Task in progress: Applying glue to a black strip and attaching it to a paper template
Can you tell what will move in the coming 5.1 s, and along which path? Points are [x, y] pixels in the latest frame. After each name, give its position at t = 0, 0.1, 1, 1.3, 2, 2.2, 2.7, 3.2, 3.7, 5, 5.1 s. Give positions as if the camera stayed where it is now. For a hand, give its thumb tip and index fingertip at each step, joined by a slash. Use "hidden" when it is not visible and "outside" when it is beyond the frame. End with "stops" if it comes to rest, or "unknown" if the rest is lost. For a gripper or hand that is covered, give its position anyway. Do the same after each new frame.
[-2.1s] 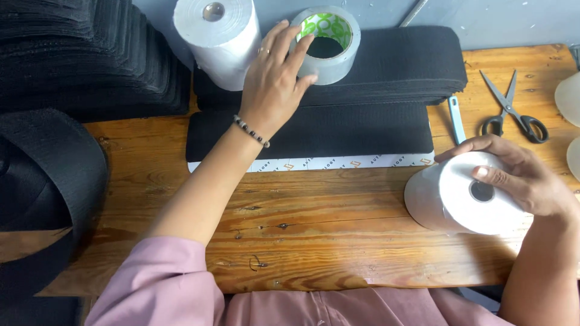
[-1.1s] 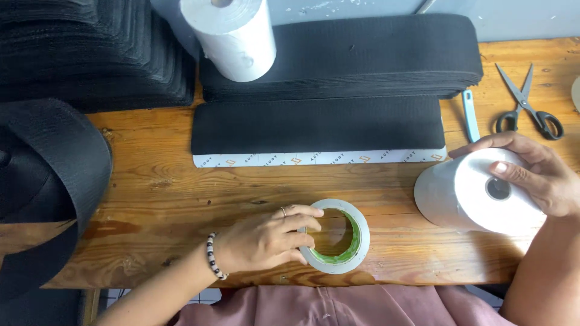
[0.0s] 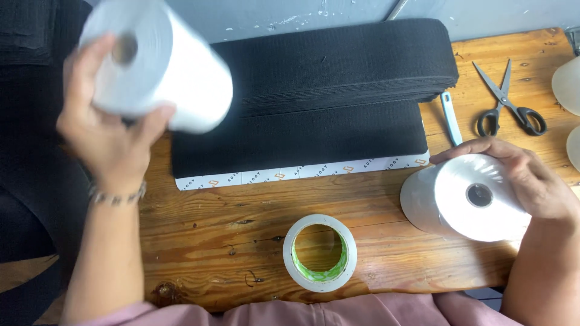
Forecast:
white plastic film roll: [156, 65] [164, 116] [201, 245] stops
light blue brush: [451, 120] [451, 120] [473, 123] [489, 125] [499, 117] [501, 91] [392, 34] [380, 39] [475, 79] [437, 145] [437, 145]
cut black strip: [299, 140] [299, 140] [299, 140] [293, 141] [289, 159] [291, 146] [246, 171] [248, 190] [257, 176] [300, 58] [300, 58]
left hand: [171, 106]/[112, 45] [171, 167]/[116, 98] [184, 165]/[158, 129] [198, 165]/[166, 122] [151, 153]/[145, 150] [123, 144]/[117, 136] [83, 145]/[78, 139] [89, 147]/[85, 142] [89, 142]/[84, 135] [153, 74]/[138, 56] [161, 67]/[135, 48]
right hand: [510, 163]/[449, 159] [513, 149]/[453, 148] [467, 125]/[481, 89] [493, 103]/[482, 115] [545, 71]/[509, 90] [555, 52]/[529, 67] [420, 32]/[412, 28] [417, 28]/[396, 28] [514, 33]/[490, 51] [444, 77]/[452, 47] [437, 81]/[441, 52]

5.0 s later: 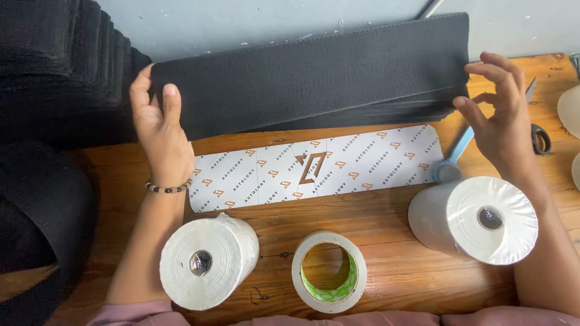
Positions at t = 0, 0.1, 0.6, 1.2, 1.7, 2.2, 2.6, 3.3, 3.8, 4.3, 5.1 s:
long stack of black strips: [331, 115] [331, 115] [331, 115] [331, 115] [331, 115] [331, 115] [331, 115] [331, 115] [331, 115] [330, 91] [325, 89]
left hand: [168, 86]/[153, 68] [175, 79]/[151, 60] [212, 99]/[199, 71] [221, 116]/[215, 79] [229, 118]/[206, 78] [223, 105]/[204, 76] [220, 107]/[192, 76] [219, 107]/[190, 75] [217, 105]/[188, 73] [217, 105]/[185, 74] [167, 87]/[188, 77]
right hand: [457, 99]/[467, 71] [450, 102]/[455, 75] [441, 99]/[438, 81] [439, 110]/[441, 70] [439, 106]/[448, 66] [446, 103]/[456, 63] [444, 97]/[457, 64] [440, 96]/[454, 65] [439, 96]/[453, 63] [453, 89]/[461, 58] [487, 78]/[462, 61]

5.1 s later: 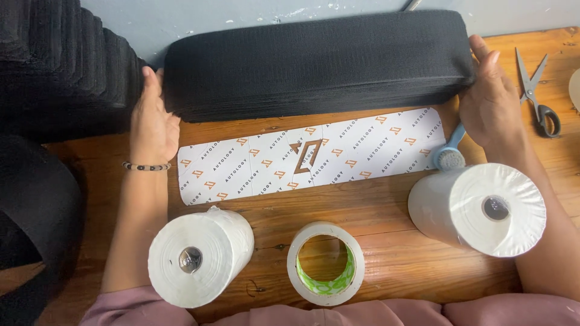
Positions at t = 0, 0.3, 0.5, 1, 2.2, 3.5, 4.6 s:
left hand: [146, 72]/[171, 61] [173, 77]/[160, 66] [172, 77]/[158, 65] [200, 93]/[177, 52] [188, 85]/[161, 69] [188, 84]/[168, 70] [182, 80]/[155, 56]
right hand: [496, 55]/[469, 37] [480, 59]/[467, 38] [477, 57]/[470, 39] [470, 66]/[480, 30] [472, 64]/[474, 41] [472, 63]/[480, 43] [530, 60]/[513, 40]

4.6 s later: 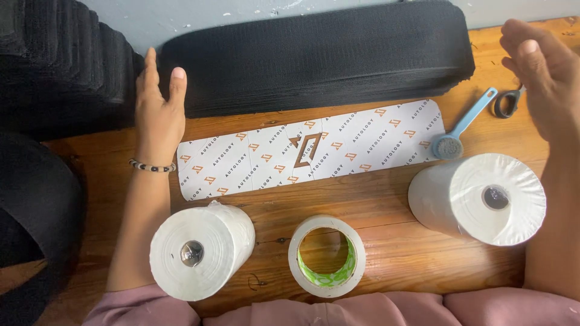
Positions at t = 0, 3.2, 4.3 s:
wrapped white plastic film roll: [478, 199] hidden [441, 193]
left hand: [178, 72]/[149, 49] [188, 125]/[159, 93] [186, 125]/[160, 93]

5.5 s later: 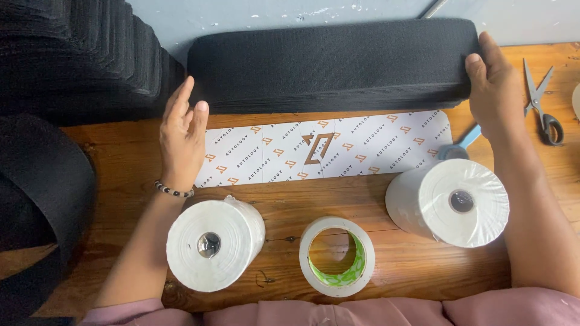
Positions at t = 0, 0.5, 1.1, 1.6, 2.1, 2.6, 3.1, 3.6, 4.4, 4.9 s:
clear tape roll with green core: [336, 256] [336, 256] [336, 256] [336, 256] [336, 256] [336, 256] [337, 228] [334, 225] [348, 196] [345, 45]
white plastic film roll: [216, 244] [216, 244] [216, 244] [216, 244] [216, 244] [216, 244] [218, 238] [179, 93] [217, 38] [214, 35]
wrapped white plastic film roll: [447, 202] [447, 202] [451, 200] [507, 29] [475, 34] [487, 37] stops
left hand: [202, 105]/[190, 81] [205, 104]/[192, 79] [209, 100]/[199, 77] [210, 100]/[199, 77] [209, 103]/[196, 77] [197, 117]/[195, 97] [224, 294]/[183, 212] [205, 144]/[59, 52] [241, 71]/[139, 3] [250, 97]/[227, 74]
right hand: [474, 56]/[482, 35] [530, 92]/[516, 53] [440, 239]/[462, 189] [494, 37]/outside [460, 54]/outside [359, 306]/[328, 262] [357, 246]/[354, 237] [350, 260]/[350, 231] [358, 233]/[366, 204] [336, 89]/[366, 58]

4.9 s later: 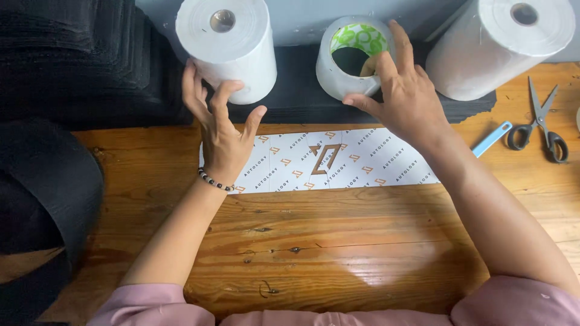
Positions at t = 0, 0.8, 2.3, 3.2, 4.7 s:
white plastic film roll: [228, 47] [234, 63] stops
white printed paper template: [328, 159] [328, 159] [328, 159] [331, 152] [332, 146]
long black webbing strip unwinding from a roll: [68, 183] [68, 183] [132, 177] [192, 157] [215, 151]
left hand: [261, 107]/[239, 84] [267, 126]/[249, 104] [172, 223]/[170, 182] [288, 164]/[276, 159] [325, 148]/[309, 152]
right hand: [345, 101]/[375, 71] [356, 126]/[365, 80] [357, 175]/[351, 150] [357, 172]/[362, 134] [370, 200]/[387, 148]

